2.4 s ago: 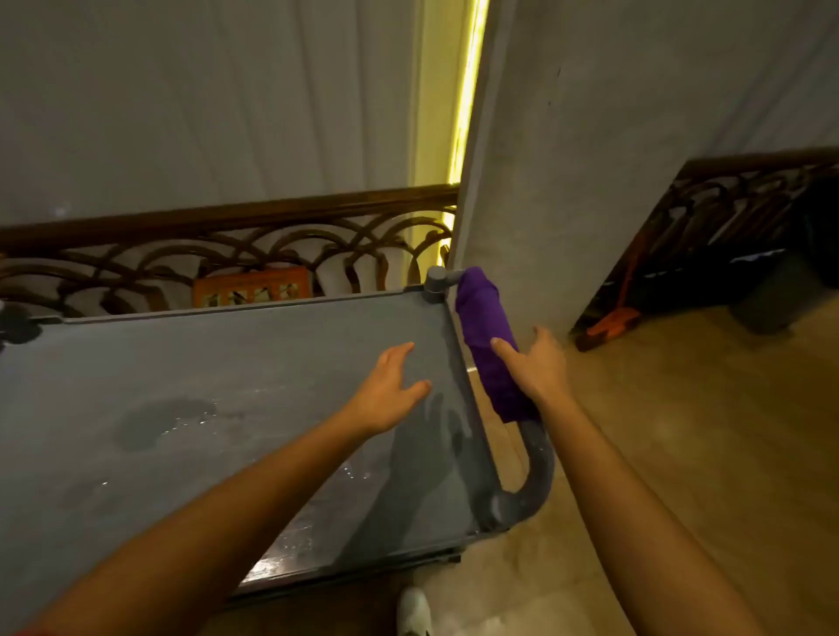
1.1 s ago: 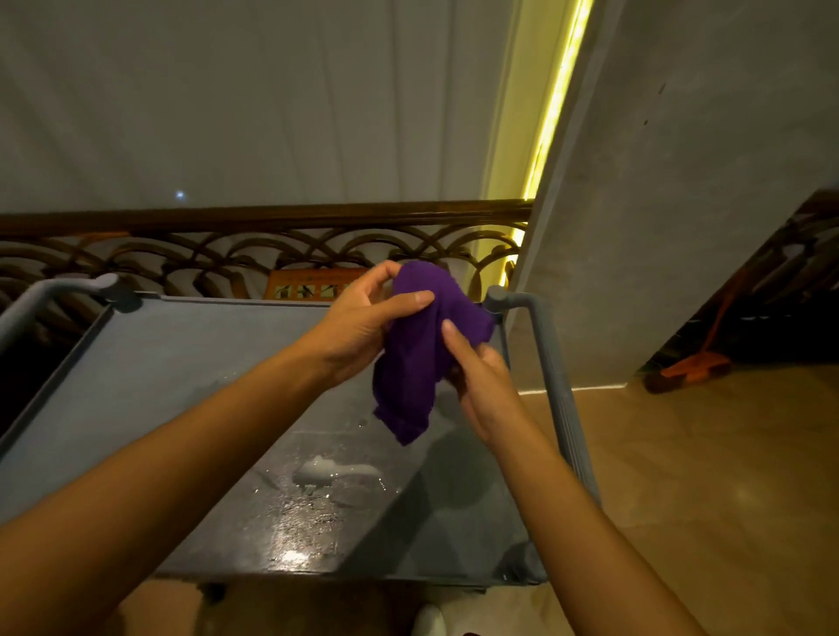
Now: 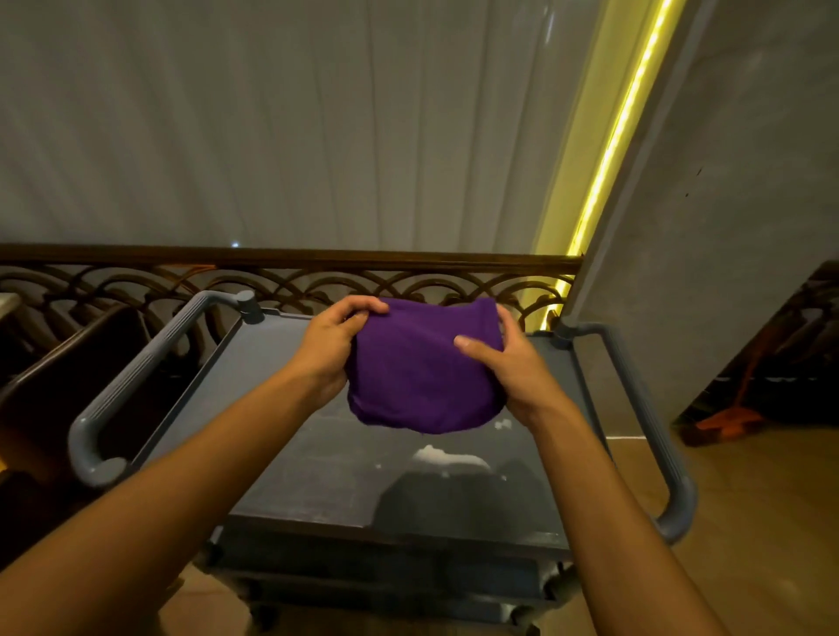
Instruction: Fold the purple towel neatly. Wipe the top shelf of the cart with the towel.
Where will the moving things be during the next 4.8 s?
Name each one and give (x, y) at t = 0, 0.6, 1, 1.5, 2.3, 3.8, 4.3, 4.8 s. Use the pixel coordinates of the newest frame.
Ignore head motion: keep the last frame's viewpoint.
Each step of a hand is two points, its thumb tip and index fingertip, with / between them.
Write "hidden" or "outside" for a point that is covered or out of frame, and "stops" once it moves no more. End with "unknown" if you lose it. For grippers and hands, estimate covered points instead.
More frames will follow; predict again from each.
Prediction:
purple towel: (423, 366) (435, 389) (476, 378) (463, 360) (480, 366) (449, 438) (528, 414) (502, 419)
left hand: (366, 310)/(389, 306) (401, 356)/(409, 319) (459, 338)/(460, 312) (432, 325)/(444, 308) (473, 350)/(479, 335) (438, 418)/(424, 375) (390, 495)/(364, 448) (390, 498)/(365, 453)
right hand: (455, 333)/(482, 296) (470, 369)/(469, 340) (517, 360)/(495, 369) (485, 349)/(490, 332) (516, 323)/(519, 322) (459, 434)/(462, 403) (500, 437)/(509, 422) (482, 445)/(488, 414)

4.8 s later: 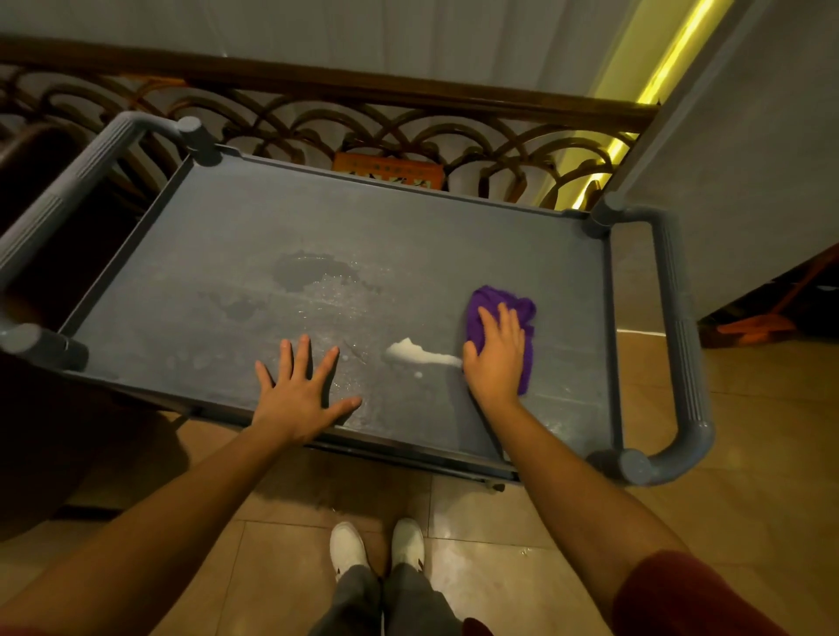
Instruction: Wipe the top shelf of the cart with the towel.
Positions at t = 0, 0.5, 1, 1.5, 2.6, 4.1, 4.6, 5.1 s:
purple towel: (499, 321) (510, 343) (437, 331) (357, 330) (393, 258) (252, 228) (175, 308) (170, 314)
left hand: (353, 396)/(331, 343) (358, 401)/(335, 344) (275, 415)/(269, 354) (246, 386)/(230, 330) (185, 335)/(153, 285) (123, 286)/(104, 274) (138, 308)/(115, 283) (154, 379)/(117, 330)
right hand: (469, 348)/(484, 313) (494, 375)/(516, 331) (416, 360)/(425, 325) (363, 360)/(369, 323) (389, 273)/(407, 241) (256, 256)/(255, 223) (198, 334)/(171, 304) (188, 338)/(164, 305)

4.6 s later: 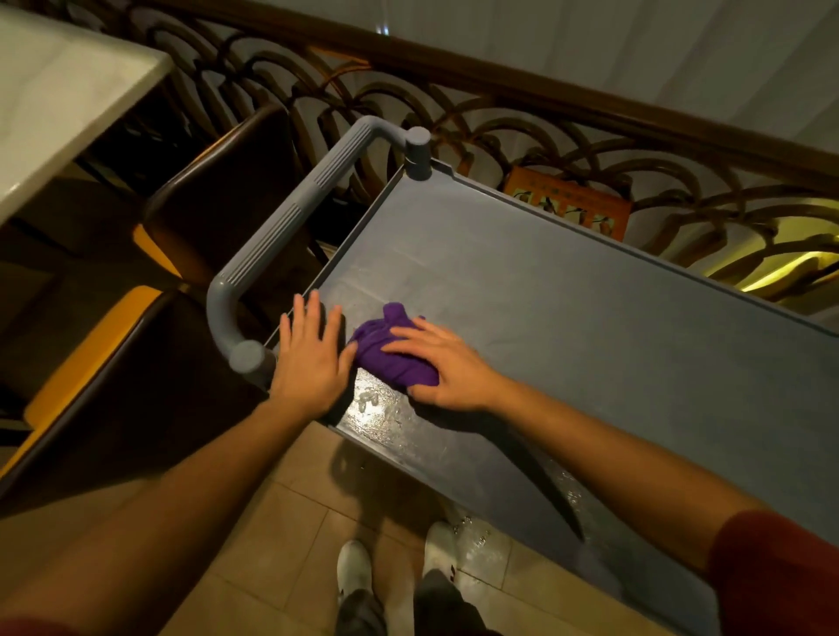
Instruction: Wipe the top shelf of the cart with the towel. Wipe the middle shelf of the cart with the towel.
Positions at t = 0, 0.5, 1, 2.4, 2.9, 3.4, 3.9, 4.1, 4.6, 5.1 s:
purple towel: (392, 350) (382, 352) (488, 475) (814, 625) (738, 441) (556, 540) outside outside outside outside
left hand: (354, 339)/(333, 302) (365, 428)/(327, 354) (367, 454)/(331, 356) (493, 493)/(420, 384) (496, 487)/(422, 380) (475, 486)/(411, 377) outside/(711, 604) outside outside (493, 630)/(486, 599)
right hand: (410, 385)/(388, 343) (395, 382)/(378, 340) (518, 502)/(484, 503) outside/(817, 596) (719, 468)/(742, 439) (583, 572)/(554, 526) outside/(687, 608) outside/(617, 633) outside outside/(513, 606)

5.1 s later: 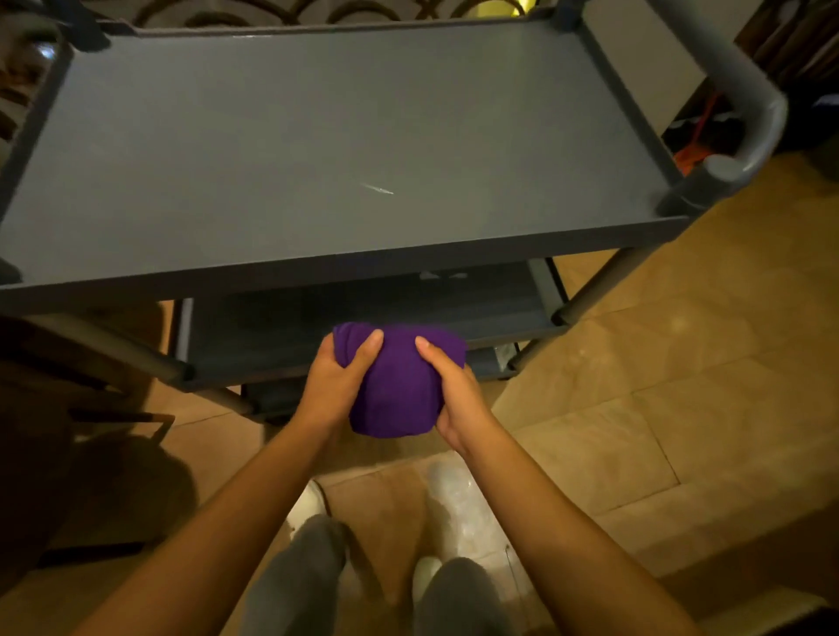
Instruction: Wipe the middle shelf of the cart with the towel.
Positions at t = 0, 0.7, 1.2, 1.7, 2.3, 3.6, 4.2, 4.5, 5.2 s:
purple towel: (397, 379) (379, 346) (405, 302) (478, 279) (455, 268) (245, 327) (403, 322) (500, 274) (313, 199)
left hand: (379, 334)/(368, 330) (363, 318)/(350, 288) (375, 332)/(353, 296) (342, 332)/(318, 299) (307, 341)/(274, 309) (232, 345)/(183, 325) (239, 339)/(197, 334) (298, 327)/(269, 299) (304, 318)/(286, 294)
right hand: (410, 347)/(413, 342) (379, 342)/(393, 303) (408, 290)/(412, 270) (466, 297)/(473, 274) (431, 275)/(446, 259) (252, 337)/(236, 325) (421, 331)/(408, 321) (505, 282)/(511, 264) (308, 206)/(306, 196)

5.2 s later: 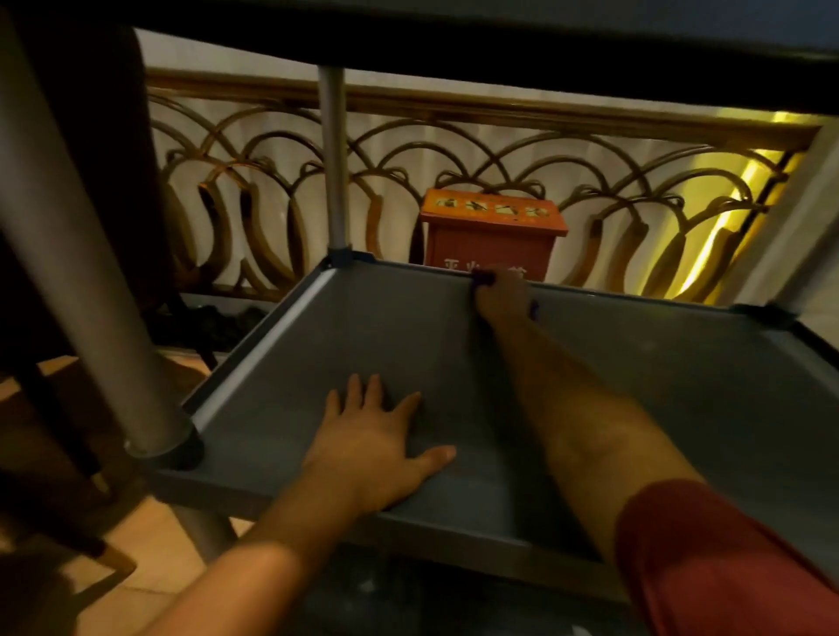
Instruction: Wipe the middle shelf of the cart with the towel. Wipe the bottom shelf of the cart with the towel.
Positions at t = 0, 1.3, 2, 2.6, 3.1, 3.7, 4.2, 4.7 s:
purple towel: (490, 282) (404, 515) outside (359, 558) (292, 566) (412, 579) (401, 558) (556, 587)
left hand: (446, 436)/(418, 387) (187, 584)/(128, 537) (214, 603)/(188, 525) (257, 569)/(237, 519) (247, 575)/(246, 546) (285, 582)/(246, 540) outside/(358, 610) outside/(324, 611)
right hand: (483, 288)/(481, 277) (431, 468)/(401, 447) (352, 625)/(332, 604) (358, 525)/(361, 505) (277, 590)/(283, 537) (412, 613)/(412, 566) (395, 584)/(406, 532) (580, 624)/(577, 583)

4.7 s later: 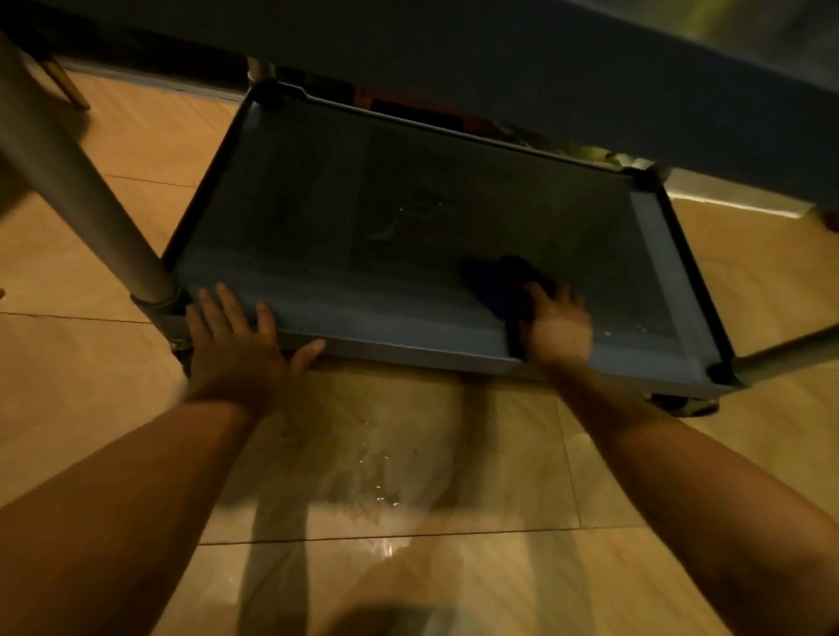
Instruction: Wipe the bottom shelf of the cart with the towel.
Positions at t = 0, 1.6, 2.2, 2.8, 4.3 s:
purple towel: (509, 291) (412, 186) (606, 268) (490, 190) (446, 167)
left hand: (316, 344)/(255, 308) (337, 285)/(288, 247) (335, 295)/(283, 261) (338, 285)/(293, 227) (506, 333)/(483, 267)
right hand: (528, 318)/(530, 287) (425, 197)/(428, 181) (611, 286)/(642, 266) (471, 203)/(496, 187) (462, 210)/(449, 179)

